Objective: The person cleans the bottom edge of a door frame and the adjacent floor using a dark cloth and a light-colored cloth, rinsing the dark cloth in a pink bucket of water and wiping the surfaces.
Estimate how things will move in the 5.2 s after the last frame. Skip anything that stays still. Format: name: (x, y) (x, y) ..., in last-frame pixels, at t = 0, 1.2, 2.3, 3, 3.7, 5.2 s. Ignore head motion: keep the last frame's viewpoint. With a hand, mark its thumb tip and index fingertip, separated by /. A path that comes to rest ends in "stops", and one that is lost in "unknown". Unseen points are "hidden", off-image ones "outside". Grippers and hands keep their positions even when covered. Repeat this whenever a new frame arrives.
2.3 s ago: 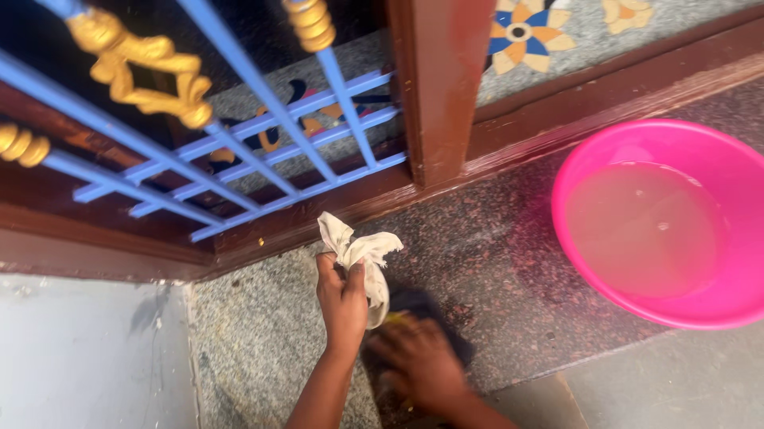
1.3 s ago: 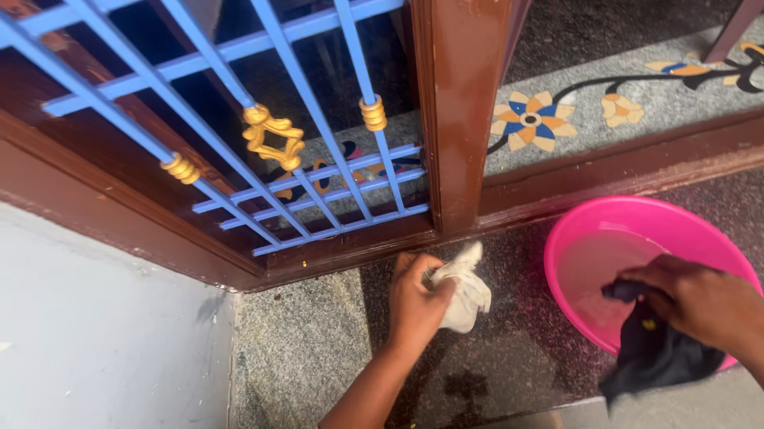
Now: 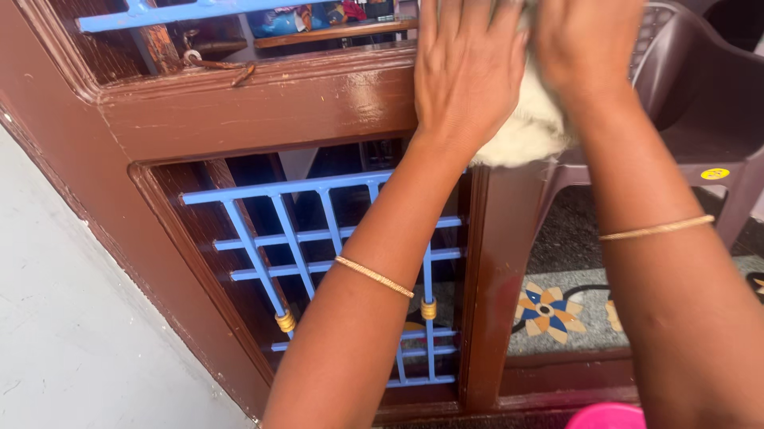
light beige cloth: (525, 119) (233, 131) (66, 190) (205, 325) (173, 300) outside
left hand: (518, 39)/outside (255, 153)/(227, 114) (100, 185)/outside (241, 341)/(190, 316) (228, 321)/(176, 313) outside
right hand: outside/(555, 9) (238, 109)/(245, 70) outside (196, 319)/(165, 310) (156, 300)/(155, 279) outside

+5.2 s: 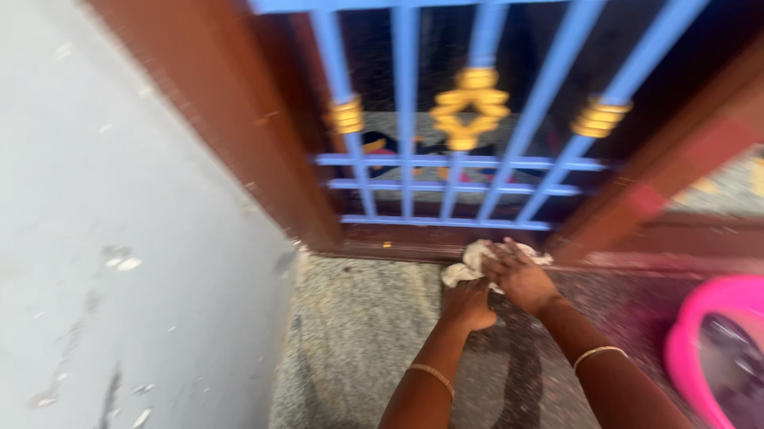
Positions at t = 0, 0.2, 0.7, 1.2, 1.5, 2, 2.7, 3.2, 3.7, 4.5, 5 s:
light beige cloth: (483, 262) (545, 288) outside outside outside (635, 201) (611, 249) (620, 259) (573, 257) outside outside
left hand: (490, 312)/(483, 277) (528, 323)/(534, 296) outside outside (761, 103)/outside (571, 237)/(581, 205) (505, 260)/(507, 240) (490, 265)/(489, 269) (499, 263)/(506, 243) outside outside
right hand: (506, 285)/(483, 266) (553, 298)/(538, 277) outside outside outside (615, 208)/(666, 206) (629, 240)/(642, 234) (587, 255)/(590, 238) (578, 250)/(596, 250) outside outside

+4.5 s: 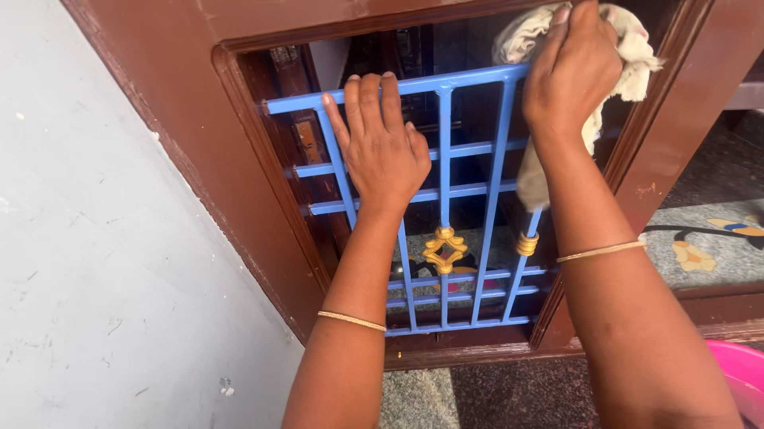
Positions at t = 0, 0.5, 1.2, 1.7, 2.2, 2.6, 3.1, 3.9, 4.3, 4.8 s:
light beige cloth: (585, 83) (564, 119) (487, 116) (390, 137) (506, 134) (585, 151) (587, 149) (540, 237) (535, 244) (533, 304)
left hand: (411, 124)/(384, 74) (398, 150)/(387, 83) (372, 221)/(359, 162) (367, 220)/(356, 163) (369, 216)/(356, 157) (370, 210)/(351, 161) (493, 190)/(458, 157) (481, 188)/(455, 175) stops
right hand: (564, 17)/(564, 16) (585, 66)/(587, 62) (421, 5)/outside (325, 111)/(351, 91) (531, 100)/(536, 73) (593, 145)/(594, 99) (589, 155)/(597, 107) (560, 246)/(554, 215) (550, 259)/(540, 227) (560, 325)/(544, 296)

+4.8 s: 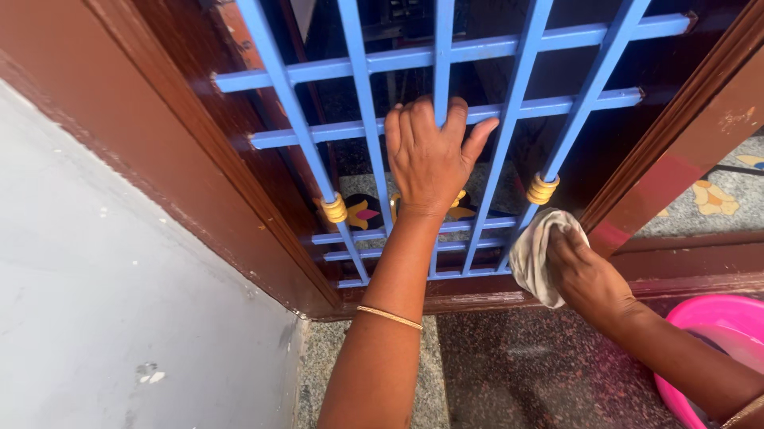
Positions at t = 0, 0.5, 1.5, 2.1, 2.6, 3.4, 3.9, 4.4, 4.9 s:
light beige cloth: (540, 254) (515, 267) (513, 304) (487, 282) (448, 328) (488, 307) (405, 307) (388, 305) (370, 301)
left hand: (496, 119)/(455, 101) (496, 119)/(454, 103) (492, 118)/(452, 103) (488, 119)/(451, 102) (477, 123)/(448, 101) (379, 359)/(340, 332) (393, 416)/(332, 379) (401, 422)/(340, 384) (402, 421)/(342, 382)
right hand: (569, 277)/(553, 245) (538, 266)/(536, 244) (517, 279)/(514, 258) (489, 299)/(493, 275) (418, 289)/(425, 278) (470, 284)/(491, 283) (370, 286)/(386, 264) (395, 325)/(384, 303) (376, 323)/(373, 308)

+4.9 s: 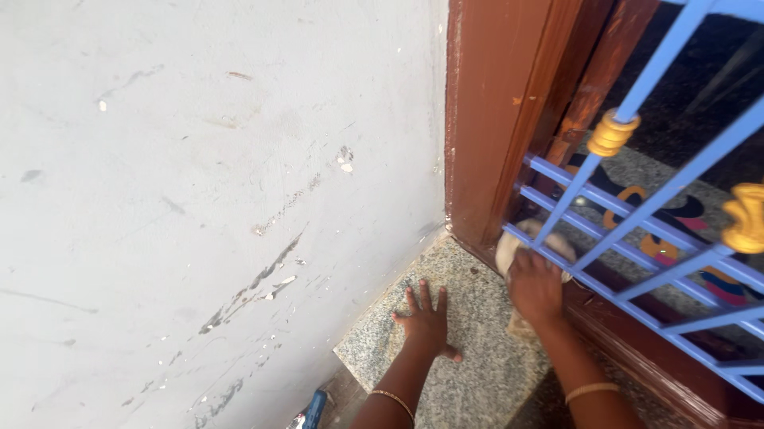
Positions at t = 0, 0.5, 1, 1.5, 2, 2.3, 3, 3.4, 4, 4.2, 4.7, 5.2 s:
light beige cloth: (525, 256) (524, 290) (470, 242) (476, 238) (496, 222) (500, 205) (518, 133) (519, 148) (546, 120) (529, 136) (513, 158) (537, 95)
left hand: (462, 364)/(443, 288) (460, 366)/(442, 288) (463, 363)/(440, 287) (465, 365)/(442, 289) (464, 366)/(442, 288) (464, 368)/(441, 290) (464, 364)/(441, 288) (463, 347)/(448, 288) (459, 334)/(448, 283) (461, 326)/(448, 278) (451, 328)/(442, 282) outside
right hand: (512, 278)/(521, 264) (544, 277)/(545, 259) (489, 210)/(518, 209) (470, 223)/(508, 214) (503, 167)/(541, 165) (464, 217)/(486, 183) (563, 51)/(550, 45) (584, 72)/(579, 71) (591, 67)/(591, 71) (582, 73)/(575, 84) (474, 156)/(485, 143) (485, 40)/(539, 13)

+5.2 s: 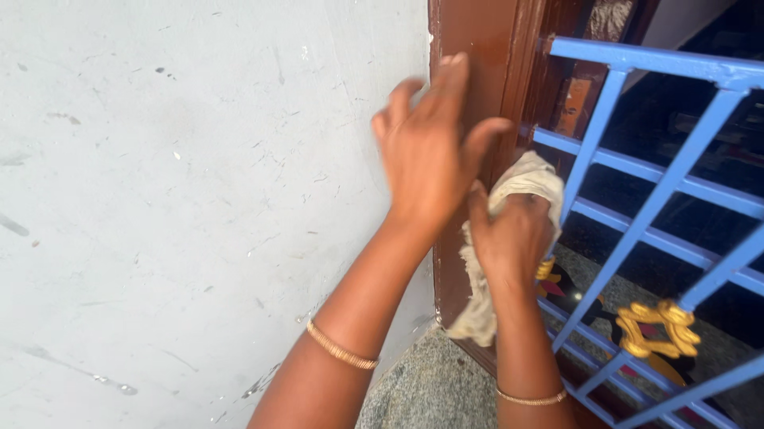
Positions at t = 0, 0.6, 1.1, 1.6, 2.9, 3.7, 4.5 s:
light beige cloth: (511, 226) (534, 202) (554, 171) (567, 117) (458, 339) outside (443, 420)
left hand: (490, 130)/(459, 74) (513, 128)/(477, 48) (502, 102)/(501, 38) (494, 118)/(496, 58) outside outside/(414, 425) outside/(400, 416)
right hand: (476, 183)/(514, 171) (528, 182)/(557, 151) (543, 96)/(539, 91) (517, 30)/(508, 80) (438, 334)/(442, 328) outside outside

